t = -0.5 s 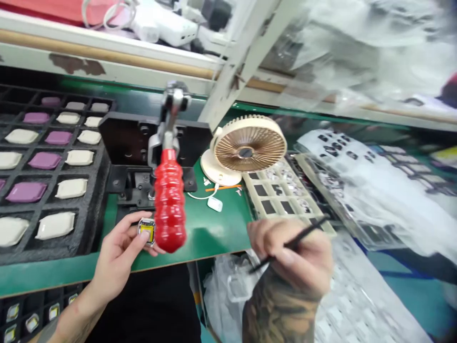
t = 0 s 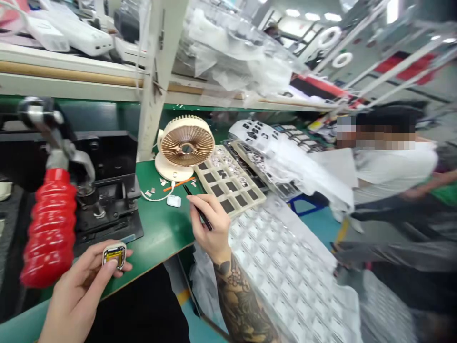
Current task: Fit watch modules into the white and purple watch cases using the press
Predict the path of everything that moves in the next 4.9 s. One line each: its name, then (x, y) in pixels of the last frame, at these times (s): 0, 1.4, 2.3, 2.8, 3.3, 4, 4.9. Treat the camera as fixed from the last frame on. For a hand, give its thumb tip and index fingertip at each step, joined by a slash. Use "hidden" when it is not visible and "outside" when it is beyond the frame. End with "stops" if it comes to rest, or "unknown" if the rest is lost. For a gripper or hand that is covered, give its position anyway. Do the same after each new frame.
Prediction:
white watch case with module: (114, 255) (127, 255) (126, 260) (128, 279) (126, 268) (118, 261) (119, 262)
left hand: (116, 253)/(117, 241) (126, 260)/(124, 247) (133, 259)/(136, 265) (133, 281)/(137, 280) (130, 274)/(128, 265) (124, 266)/(119, 237) (126, 266)/(119, 237)
right hand: (196, 205)/(187, 197) (219, 153)/(222, 156) (135, 255)/(139, 260) (125, 289)/(148, 261) (237, 229)/(233, 226) (240, 226)/(246, 214) (258, 239)/(255, 230)

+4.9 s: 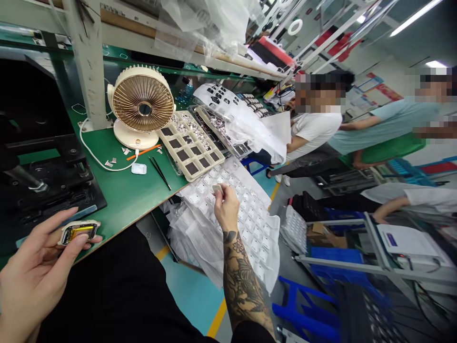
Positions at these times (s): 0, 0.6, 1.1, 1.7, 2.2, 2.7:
white watch case with module: (79, 232) (84, 223) (47, 225) (53, 225) (31, 237) (48, 239)
white watch back cover: (217, 190) (171, 206) (52, 221) (52, 221) (31, 234) (47, 237)
left hand: (88, 233)/(76, 209) (92, 224)/(87, 208) (58, 230)/(50, 201) (45, 231)/(46, 205) (23, 234)/(32, 214) (64, 246)/(45, 232)
right hand: (218, 191)/(217, 185) (173, 211)/(176, 201) (72, 222)/(45, 218) (64, 220)/(50, 216) (43, 210)/(46, 182) (35, 181)/outside

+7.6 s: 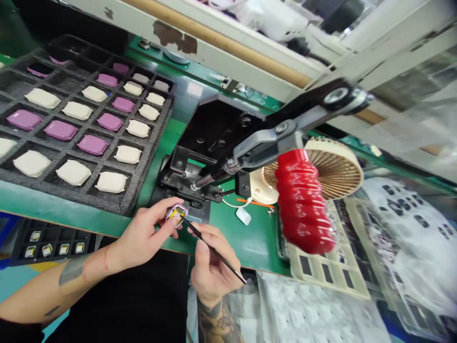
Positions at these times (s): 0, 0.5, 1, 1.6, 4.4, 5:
black tweezers: (213, 251) (212, 247) (226, 256) (289, 282) (263, 247) (263, 247)
purple watch case with module: (176, 214) (176, 216) (173, 210) (173, 210) (187, 236) (193, 234)
left hand: (179, 217)/(184, 199) (178, 220)/(183, 201) (176, 215)/(179, 197) (175, 211)/(176, 198) (189, 239)/(189, 228) (191, 237)/(195, 235)
right hand: (199, 240)/(203, 237) (196, 235)/(200, 232) (210, 248)/(215, 242) (298, 279)/(282, 278) (426, 255)/(403, 245) (206, 225)/(200, 216)

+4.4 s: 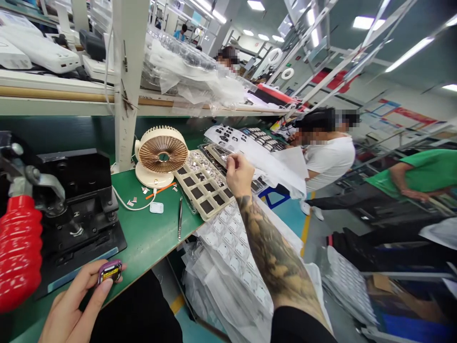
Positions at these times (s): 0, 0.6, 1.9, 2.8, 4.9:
purple watch case with module: (110, 272) (101, 271) (102, 274) (97, 285) (123, 263)
left hand: (109, 275)/(112, 260) (98, 277)/(108, 268) (109, 274)/(112, 268) (102, 289)/(104, 280) (131, 275)/(123, 246)
right hand: (230, 161)/(225, 161) (113, 249)/(97, 249) (109, 277)/(98, 267) (100, 297)/(99, 274) (166, 258)/(166, 245)

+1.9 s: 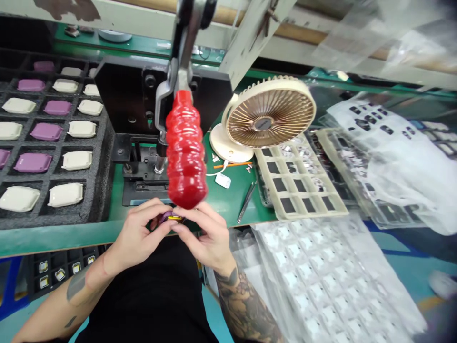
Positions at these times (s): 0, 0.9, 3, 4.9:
purple watch case with module: (171, 218) (162, 223) (184, 218) hidden
left hand: (175, 221)/(177, 217) (165, 228)/(168, 222) (191, 231)/(186, 203) unknown
right hand: (176, 223)/(173, 212) (164, 234)/(165, 216) (239, 239)/(247, 227) (439, 293)/(456, 287)

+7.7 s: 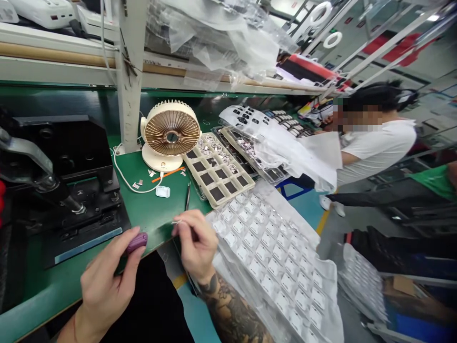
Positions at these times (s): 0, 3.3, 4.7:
closed purple watch case: (136, 243) (149, 249) (158, 224)
left hand: (135, 246)/(137, 230) (152, 240)/(159, 228) (166, 226)/(165, 223)
right hand: (182, 222)/(173, 220) (163, 219)/(158, 216) (170, 224)/(169, 217)

